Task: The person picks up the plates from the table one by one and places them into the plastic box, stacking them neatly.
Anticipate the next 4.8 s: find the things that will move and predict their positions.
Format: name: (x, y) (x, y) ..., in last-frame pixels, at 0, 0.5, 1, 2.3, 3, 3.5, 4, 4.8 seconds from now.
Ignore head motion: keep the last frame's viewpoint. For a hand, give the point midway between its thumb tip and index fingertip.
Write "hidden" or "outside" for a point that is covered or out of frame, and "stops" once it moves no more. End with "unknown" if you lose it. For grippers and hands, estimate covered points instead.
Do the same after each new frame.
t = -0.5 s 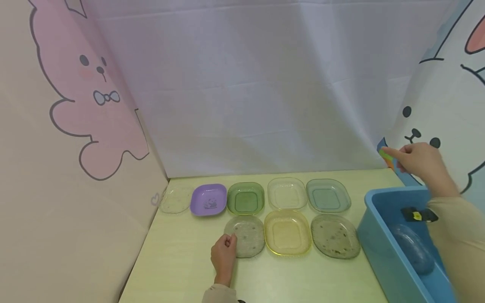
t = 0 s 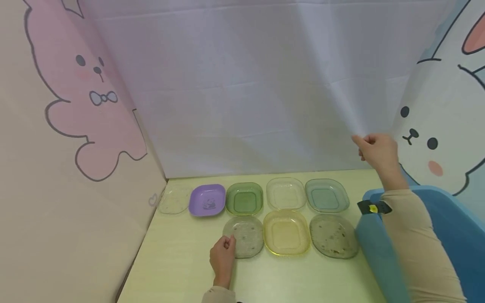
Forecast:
smoky gray transparent plate: (243, 237) (243, 237) (243, 237) (243, 237) (243, 236) (242, 237) (239, 235) (239, 224)
left hand: (231, 242) (230, 242) (220, 238) (219, 242) (224, 247) (222, 247) (219, 246) (219, 234)
right hand: (355, 144) (332, 167) (329, 209) (333, 233) stops

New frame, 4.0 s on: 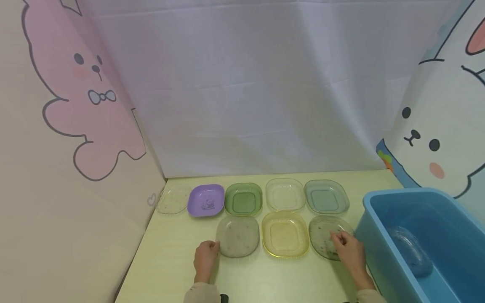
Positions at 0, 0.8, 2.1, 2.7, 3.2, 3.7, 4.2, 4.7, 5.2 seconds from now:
smoky gray transparent plate: (238, 236) (238, 224) (250, 210) (269, 216) (282, 224) stops
left hand: (218, 247) (218, 235) (229, 221) (247, 226) (259, 233) stops
right hand: (334, 238) (334, 238) (332, 239) (330, 237) (325, 234) (309, 233) stops

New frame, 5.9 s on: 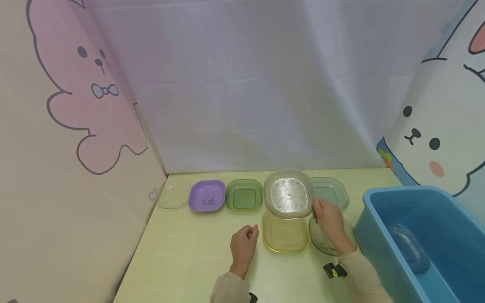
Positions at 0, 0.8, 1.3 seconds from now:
smoky gray transparent plate: (289, 194) (308, 139) (331, 124)
right hand: (313, 205) (338, 152) (367, 137)

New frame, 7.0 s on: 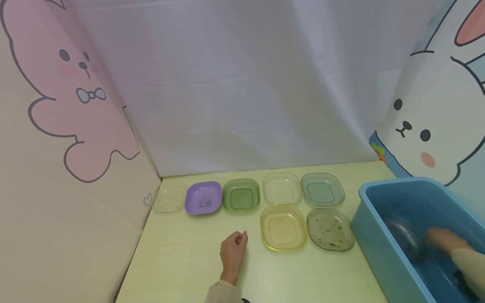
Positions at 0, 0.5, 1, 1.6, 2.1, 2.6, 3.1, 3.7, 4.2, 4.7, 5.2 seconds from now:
left hand: (245, 238) (246, 238) (245, 237) (244, 236) (245, 236) (248, 236) (251, 237) (252, 239) (251, 237) (257, 231) (262, 236)

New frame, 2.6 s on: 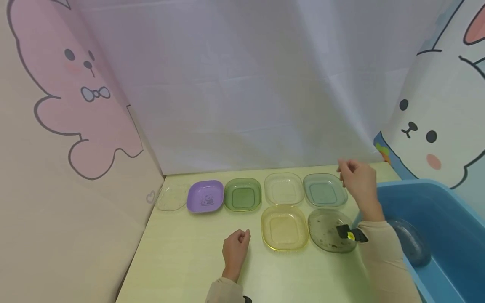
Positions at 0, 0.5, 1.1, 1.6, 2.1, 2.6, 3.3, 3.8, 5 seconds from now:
yellow transparent plate: (285, 227) (285, 227) (285, 227) (285, 227) (285, 227) (285, 227) (285, 228) (284, 228) (276, 208)
left hand: (248, 236) (251, 236) (252, 238) (251, 236) (257, 231) (263, 235) (263, 236) (261, 237) (251, 219)
right hand: (339, 166) (325, 197) (323, 221) (324, 225) (327, 229) (324, 232) (324, 234) stops

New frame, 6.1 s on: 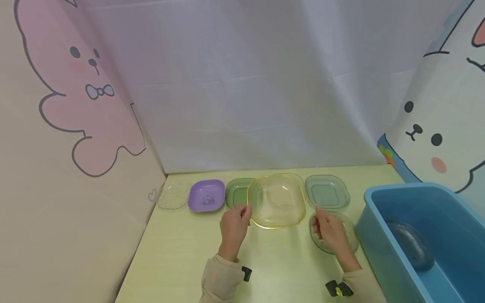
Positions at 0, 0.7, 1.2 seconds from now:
yellow transparent plate: (277, 201) (280, 210) (279, 212)
right hand: (315, 217) (306, 220) (306, 222)

